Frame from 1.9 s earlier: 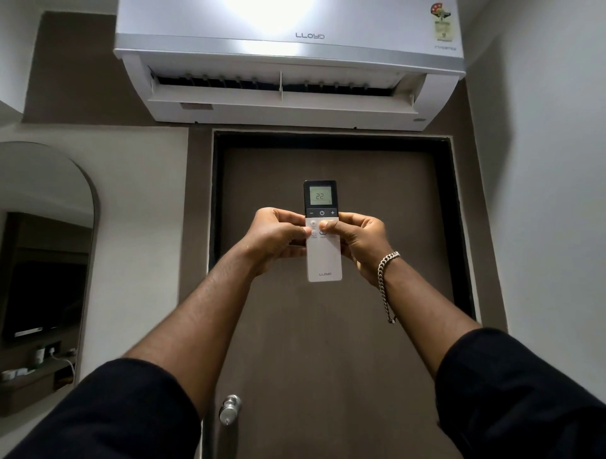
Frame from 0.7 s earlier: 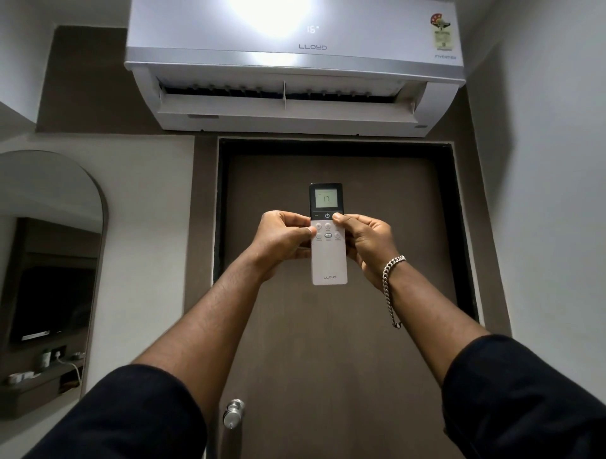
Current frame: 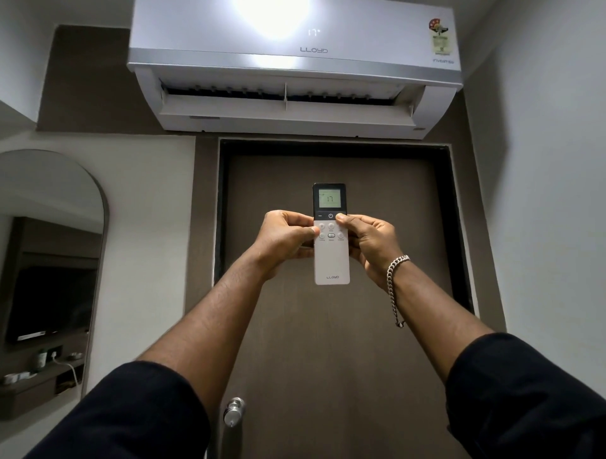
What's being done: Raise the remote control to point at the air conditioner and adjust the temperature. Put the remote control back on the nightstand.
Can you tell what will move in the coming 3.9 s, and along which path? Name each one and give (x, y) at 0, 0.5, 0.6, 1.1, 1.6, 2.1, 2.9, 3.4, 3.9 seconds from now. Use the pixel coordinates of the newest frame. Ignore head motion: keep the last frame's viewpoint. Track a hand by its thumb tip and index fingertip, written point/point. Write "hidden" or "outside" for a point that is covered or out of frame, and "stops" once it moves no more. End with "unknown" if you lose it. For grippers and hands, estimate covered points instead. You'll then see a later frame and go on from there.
white air conditioner remote control: (330, 234) (333, 236) (332, 236) (332, 237) (333, 239) (342, 260) outside hidden hidden
left hand: (319, 227)/(316, 228) (322, 230)/(320, 231) (322, 230)/(320, 230) (321, 231)/(319, 231) (322, 234)/(319, 233) (333, 259)/(327, 256) outside unknown
right hand: (338, 217)/(338, 223) (339, 221)/(338, 225) (340, 221)/(339, 225) (340, 221)/(340, 225) (339, 223)/(341, 226) (350, 250)/(349, 253) outside unknown

